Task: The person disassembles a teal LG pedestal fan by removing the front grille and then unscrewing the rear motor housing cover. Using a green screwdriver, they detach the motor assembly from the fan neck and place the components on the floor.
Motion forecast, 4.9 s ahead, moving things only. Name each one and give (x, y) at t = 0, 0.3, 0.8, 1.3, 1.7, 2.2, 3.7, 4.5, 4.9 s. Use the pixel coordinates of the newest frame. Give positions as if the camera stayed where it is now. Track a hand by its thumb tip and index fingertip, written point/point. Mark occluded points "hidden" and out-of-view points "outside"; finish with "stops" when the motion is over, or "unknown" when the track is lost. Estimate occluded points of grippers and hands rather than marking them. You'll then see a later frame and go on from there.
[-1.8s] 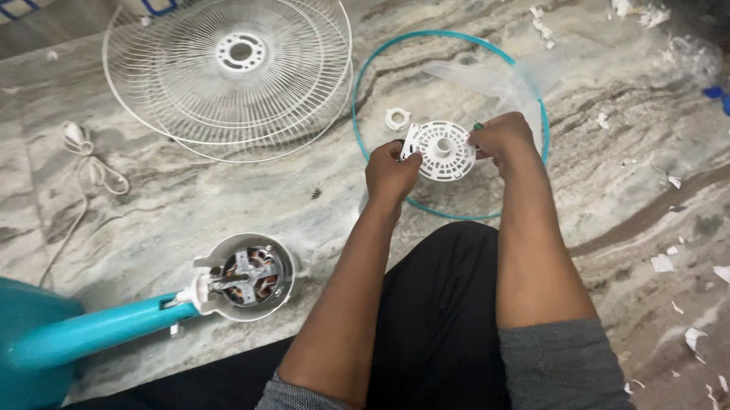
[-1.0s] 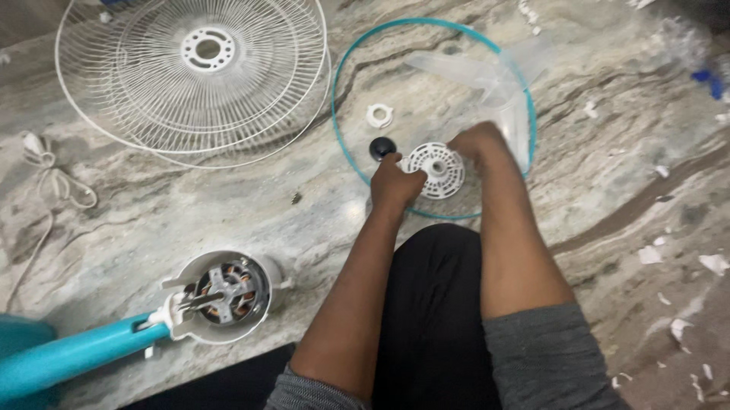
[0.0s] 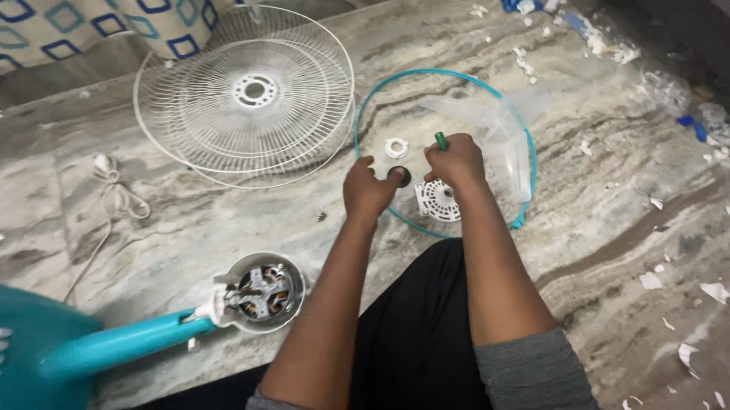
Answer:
green screwdriver: (441, 141) (410, 162) (354, 220) (287, 267) (288, 261) (294, 241) (278, 220) (277, 215) (273, 213)
white cup-shaped motor housing: (263, 292) (263, 292) (263, 292) (263, 292) (268, 267) (261, 262) (246, 243) stops
teal fan stand with motor: (80, 354) (80, 354) (80, 354) (80, 354) (83, 341) (63, 332) (53, 317) (49, 314) (45, 313)
left hand: (401, 172)/(370, 161) (359, 181)/(320, 160) (305, 218)/(275, 188) (206, 270)/(236, 241) (254, 295)/(241, 272) (263, 311)/(233, 254) (224, 290)/(190, 232) (211, 277)/(185, 236) (210, 274)/(181, 245)
right hand: (428, 150)/(430, 160) (397, 166)/(386, 165) (357, 192)/(329, 204) (264, 319)/(254, 247) (258, 304)/(258, 246) (269, 322)/(277, 217) (247, 299)/(261, 194) (249, 296)/(255, 203) (246, 295)/(250, 202)

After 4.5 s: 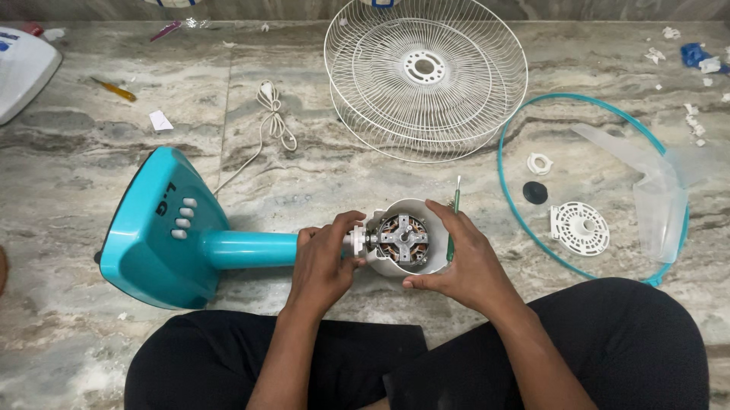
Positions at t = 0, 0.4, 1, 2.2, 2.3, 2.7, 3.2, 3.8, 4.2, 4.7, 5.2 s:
left hand: (365, 260)/(360, 214) (364, 257)/(353, 222) (364, 257)/(350, 228) (347, 256)/(356, 216) (347, 257)/(356, 217) (350, 256)/(361, 222) (350, 248)/(359, 218) (341, 247)/(349, 214) (344, 248)/(350, 211) (344, 248)/(350, 213) (357, 255)/(354, 217)
right hand: (405, 294)/(428, 200) (403, 292)/(426, 199) (401, 290)/(424, 198) (400, 287)/(428, 195) (400, 287)/(429, 197) (404, 291)/(428, 196) (402, 290)/(421, 192) (402, 291)/(420, 191) (400, 280)/(420, 194) (403, 279)/(422, 193) (409, 275)/(425, 192)

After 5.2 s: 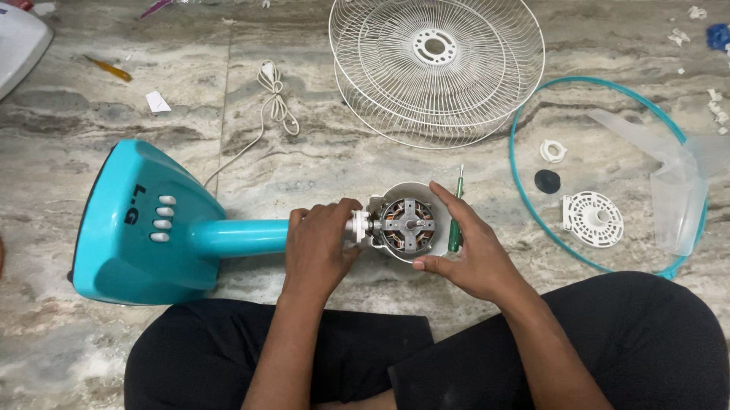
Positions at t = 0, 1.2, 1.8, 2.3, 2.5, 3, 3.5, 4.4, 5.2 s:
green screwdriver: (457, 213) (502, 212) (508, 208) (467, 225) (468, 225) (476, 218) (469, 211) (497, 211) (467, 205)
white cup-shaped motor housing: (414, 222) (423, 219) (423, 219) (423, 221) (425, 227) (427, 221) (412, 202) (405, 201) (398, 205)
teal fan stand with motor: (210, 238) (215, 236) (212, 234) (211, 237) (210, 239) (208, 237) (204, 235) (202, 231) (197, 232)
left hand: (359, 248)/(357, 209) (373, 259)/(368, 204) (371, 252)/(369, 198) (368, 240)/(366, 209) (366, 247)/(366, 216) (368, 242)/(359, 208) (359, 229)/(344, 195) (360, 230)/(344, 193) (344, 235)/(335, 196)
right hand: (413, 269)/(430, 184) (491, 201)/(481, 169) (489, 192)/(483, 200) (446, 218)/(447, 207) (449, 216)/(450, 205) (456, 199)/(450, 200) (430, 266)/(449, 176) (453, 223)/(455, 195) (416, 255)/(432, 176)

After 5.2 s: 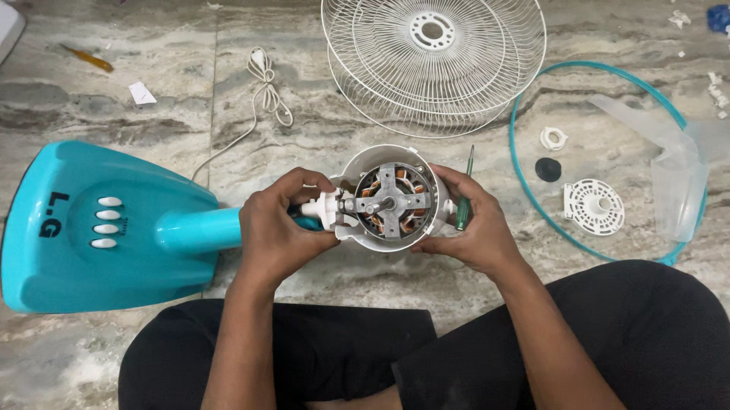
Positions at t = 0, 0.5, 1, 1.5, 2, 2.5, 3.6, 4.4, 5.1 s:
green screwdriver: (465, 198) (467, 201) (470, 200) (473, 201) (469, 194) (468, 195) (476, 197) (481, 195) (493, 195)
white cup-shaped motor housing: (394, 199) (392, 202) (392, 205) (397, 204) (396, 199) (393, 191) (400, 192) (416, 192) (438, 192)
left hand: (336, 232)/(327, 191) (346, 232)/(329, 188) (341, 233)/(324, 183) (341, 231)/(326, 181) (342, 233)/(328, 165) (333, 226)/(316, 158) (340, 219)/(320, 159) (341, 220)/(319, 158) (337, 213)/(309, 157)
right hand: (413, 251)/(429, 168) (413, 252)/(430, 175) (415, 249)/(431, 175) (417, 246)/(434, 174) (418, 246)/(444, 155) (413, 238)/(434, 159) (427, 238)/(439, 168) (436, 233)/(446, 169) (444, 231)/(463, 166)

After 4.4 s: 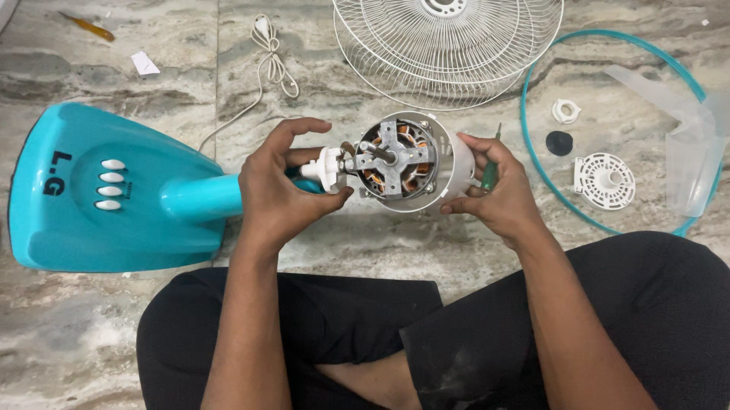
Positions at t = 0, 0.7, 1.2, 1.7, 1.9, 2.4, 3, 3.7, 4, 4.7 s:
green screwdriver: (492, 167) (503, 167) (568, 155) (588, 157) (610, 156) (601, 161) (604, 169) (699, 169) outside outside
white cup-shaped motor housing: (424, 164) (447, 164) (494, 153) (518, 156) (530, 144) (529, 115) (532, 129) (673, 115) outside outside
teal fan stand with motor: (185, 198) (183, 198) (178, 200) (193, 205) (201, 206) (236, 202) (272, 225) stops
left hand: (349, 191)/(327, 126) (344, 183)/(316, 125) (352, 181)/(326, 127) (361, 183)/(337, 136) (361, 182)/(338, 136) (380, 195)/(366, 156) (405, 214)/(392, 146) (630, 200)/(602, 23) (719, 149)/(648, 16) (646, 116)/(574, 60)
right hand: (444, 207)/(456, 141) (452, 205)/(473, 138) (505, 199)/(540, 132) (523, 202)/(562, 135) (534, 194)/(585, 130) (532, 196)/(567, 122) (535, 207)/(565, 127) (611, 208)/(656, 117) (717, 169)/(723, 115) outside

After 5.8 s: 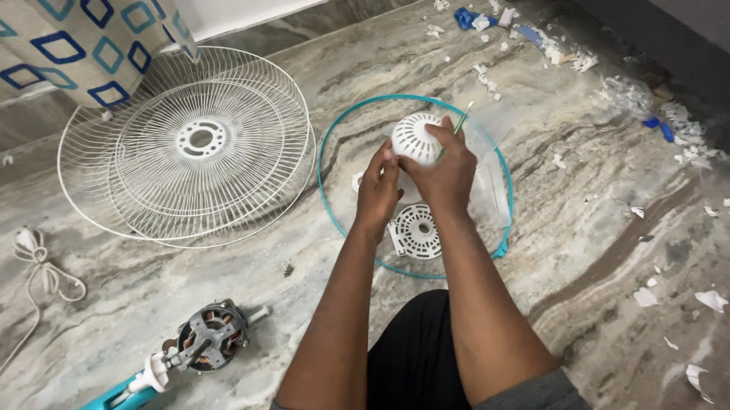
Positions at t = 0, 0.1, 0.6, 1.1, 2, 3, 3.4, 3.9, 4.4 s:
green screwdriver: (456, 129) (444, 139) (451, 145) (451, 158) (354, 180) (255, 276) (243, 282) (239, 283) (235, 282)
teal fan stand with motor: (116, 400) (116, 400) (116, 400) (116, 400) (116, 400) (116, 400) outside outside outside
left hand: (390, 153)/(389, 140) (387, 153)/(389, 143) (379, 151)/(373, 146) (395, 152)/(377, 142) (278, 191)/(252, 156) (157, 347)/(134, 320) (157, 359)/(135, 332) (141, 370)/(124, 347) (134, 372)/(116, 347)
right hand: (398, 157)/(428, 126) (401, 158)/(425, 126) (413, 140)/(444, 122) (415, 146)/(447, 142) (319, 176)/(332, 158) (229, 303)/(225, 271) (224, 335)/(213, 282) (223, 334)/(208, 275) (221, 341)/(205, 274)

